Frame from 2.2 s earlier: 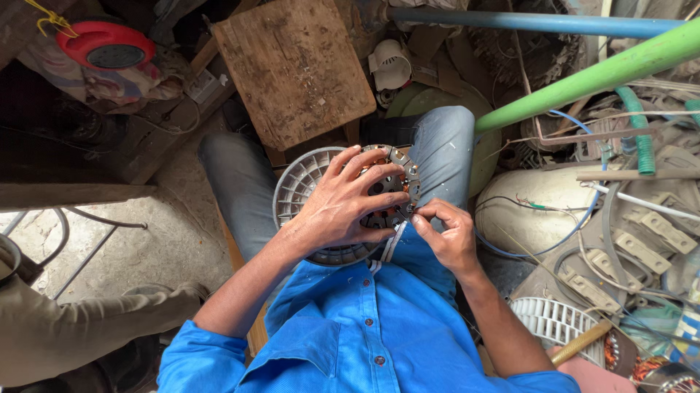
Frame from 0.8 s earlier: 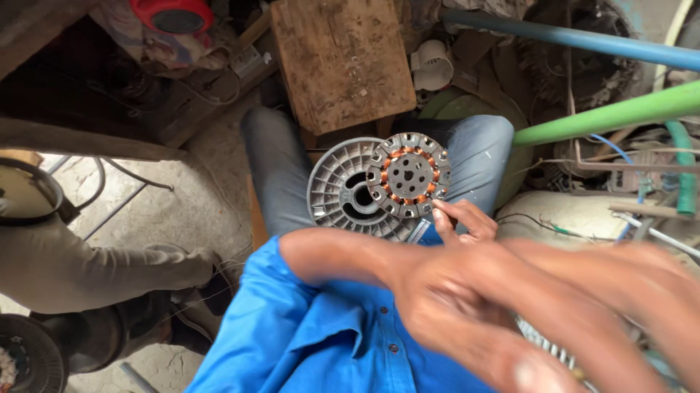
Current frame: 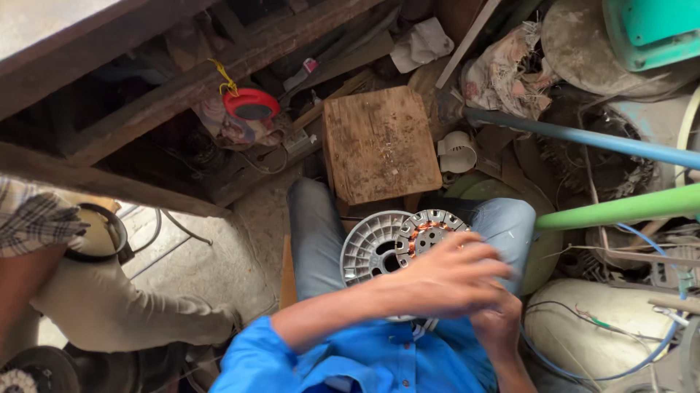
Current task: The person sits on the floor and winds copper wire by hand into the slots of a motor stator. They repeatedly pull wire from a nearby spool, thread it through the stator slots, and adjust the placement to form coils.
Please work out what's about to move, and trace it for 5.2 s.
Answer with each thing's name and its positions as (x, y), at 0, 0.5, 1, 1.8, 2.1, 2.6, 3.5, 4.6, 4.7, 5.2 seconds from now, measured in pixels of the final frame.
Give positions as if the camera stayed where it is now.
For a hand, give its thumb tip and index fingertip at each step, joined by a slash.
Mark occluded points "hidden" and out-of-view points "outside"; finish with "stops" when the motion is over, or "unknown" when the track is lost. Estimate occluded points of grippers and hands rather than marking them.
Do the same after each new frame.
thin copper wire strand: (458, 274) (457, 275) (460, 272) (469, 278) (461, 282) (457, 282) (464, 271) (472, 265) (467, 267) (457, 286)
left hand: (486, 302)/(501, 297) (422, 295)/(467, 246) (438, 295)/(465, 245) (442, 295)/(462, 266) (442, 294)/(459, 270) (437, 297)/(459, 274) (445, 289)/(460, 256) (444, 288)/(458, 268) (444, 288)/(458, 268) (447, 288)/(462, 272)
right hand: (464, 284)/(466, 276) (459, 284)/(461, 272) (466, 280)/(465, 269) (472, 284)/(474, 278) (461, 289)/(465, 287) (455, 289)/(458, 288) (453, 273)/(456, 267) (476, 269)/(472, 268) (471, 273)/(469, 269) (461, 295)/(462, 283)

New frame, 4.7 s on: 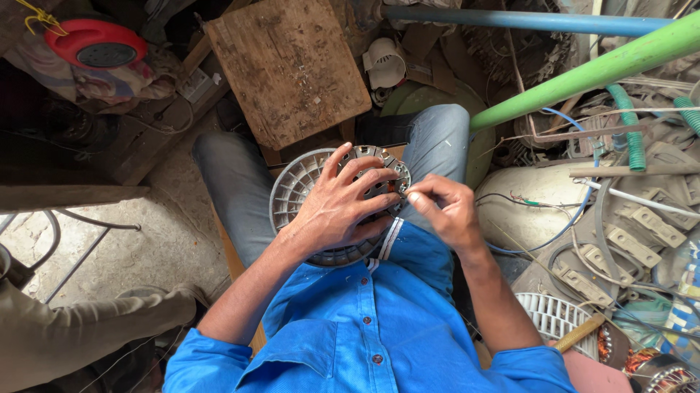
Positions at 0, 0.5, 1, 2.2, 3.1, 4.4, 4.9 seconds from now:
thin copper wire strand: (408, 193) (401, 216) (406, 202) (438, 191) (451, 220) (404, 207) (411, 179)
right hand: (413, 198)/(410, 195) (406, 224)/(405, 212) (403, 200)/(409, 156) (451, 196)/(445, 188) (486, 201)/(489, 191) (394, 214)/(392, 204) (416, 183)/(415, 175)

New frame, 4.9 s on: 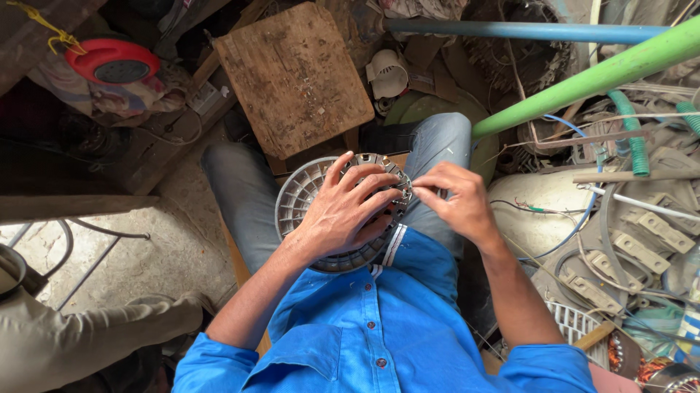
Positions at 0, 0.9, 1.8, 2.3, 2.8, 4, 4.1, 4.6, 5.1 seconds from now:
thin copper wire strand: (412, 186) (407, 219) (418, 180) (401, 208) (411, 221) (404, 204) (401, 210) (409, 217) (408, 192)
left hand: (388, 220)/(399, 193) (379, 231)/(401, 212) (377, 231)/(401, 211) (379, 224)/(399, 198) (378, 232)/(403, 212) (377, 227)/(396, 207) (377, 225)/(397, 200) (376, 230)/(399, 211) (376, 226)/(393, 201)
right hand: (417, 189)/(416, 182) (410, 225)/(409, 218) (423, 186)/(425, 180) (405, 215)/(405, 207) (414, 225)/(414, 222) (408, 207)/(409, 203) (407, 216)/(406, 208) (414, 222)/(413, 218) (399, 197)/(396, 192)

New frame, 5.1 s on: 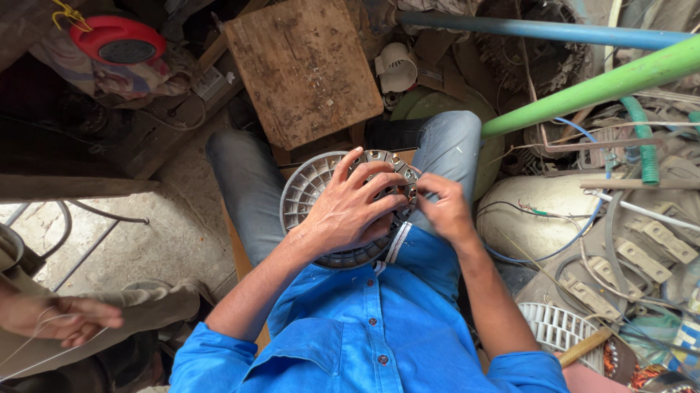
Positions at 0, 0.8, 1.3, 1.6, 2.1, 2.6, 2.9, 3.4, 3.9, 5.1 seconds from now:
thin copper wire strand: (417, 190) (413, 212) (418, 218) (414, 217) (415, 209) (417, 187) (419, 193) (415, 206) (416, 195) (420, 207)
left hand: (384, 224)/(404, 200) (389, 221)/(403, 199) (386, 229)/(411, 212) (385, 229)/(409, 213) (385, 231)/(409, 214) (382, 229)/(402, 215) (385, 230)/(402, 215) (391, 221)/(401, 177) (382, 241)/(383, 166) (414, 231)/(415, 203)
right hand: (408, 194)/(405, 190) (420, 221)/(415, 209) (422, 223)/(422, 218) (417, 223)/(418, 219) (410, 216)/(405, 213) (420, 192)/(419, 188) (423, 197)/(422, 194) (419, 215)/(417, 203) (420, 203)/(418, 190) (421, 213)/(421, 206)

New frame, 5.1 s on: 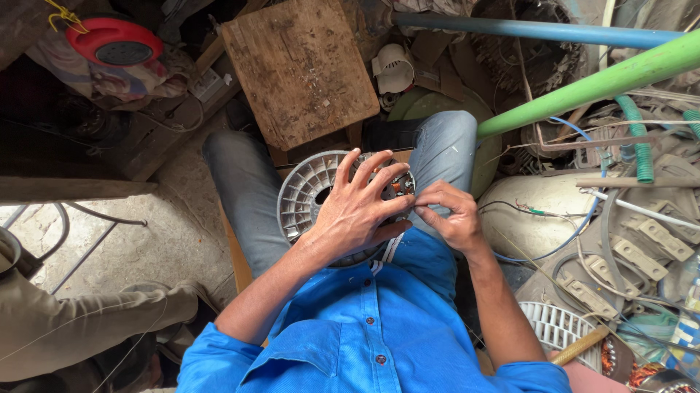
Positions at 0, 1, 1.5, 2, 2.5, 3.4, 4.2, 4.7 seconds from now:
small white spool of copper wire: hidden hidden (396, 162) hidden hidden hidden (365, 89) (350, 95)
thin copper wire strand: (416, 205) (412, 177) (414, 186) (420, 190) (421, 189) hidden (393, 136) (390, 139)
left hand: (409, 229)/(410, 201) (405, 231)/(399, 189) (406, 231)/(402, 190) (411, 224)/(416, 182) (413, 201)/(416, 182) (410, 204)/(413, 189) (409, 206)/(416, 185) (407, 203)/(413, 180)
right hand: (416, 212)/(417, 205) (414, 184)/(409, 180) (420, 190)/(419, 185) (421, 198)/(423, 191) (425, 195)/(427, 184) (384, 179)/(386, 169) (379, 72)/(378, 70) (359, 107)/(362, 85)

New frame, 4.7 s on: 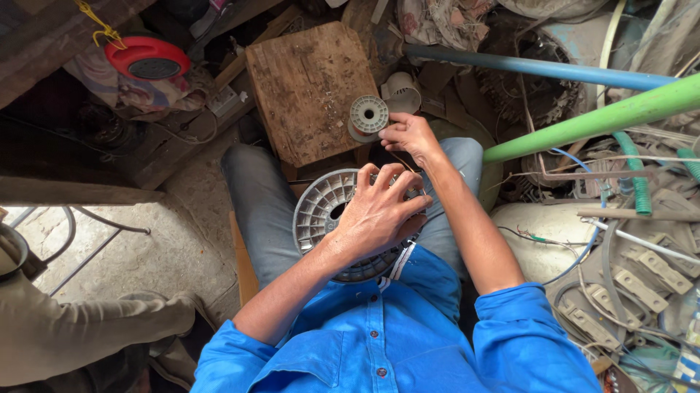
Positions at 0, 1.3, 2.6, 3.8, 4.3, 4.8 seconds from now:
thin copper wire strand: (402, 162) (407, 139) (501, 135) (428, 221) (418, 240) (424, 235)
left hand: (421, 222)/(428, 201) (421, 224)/(428, 200) (421, 225)/(428, 204) (422, 247)/(428, 207) (415, 258)/(426, 216) (412, 257)/(418, 233)
right hand: (376, 129)/(378, 109) (407, 98)/(406, 85) (471, 184)/(479, 167) (431, 227)/(429, 219) (423, 246)/(422, 240) (425, 238)/(428, 237)

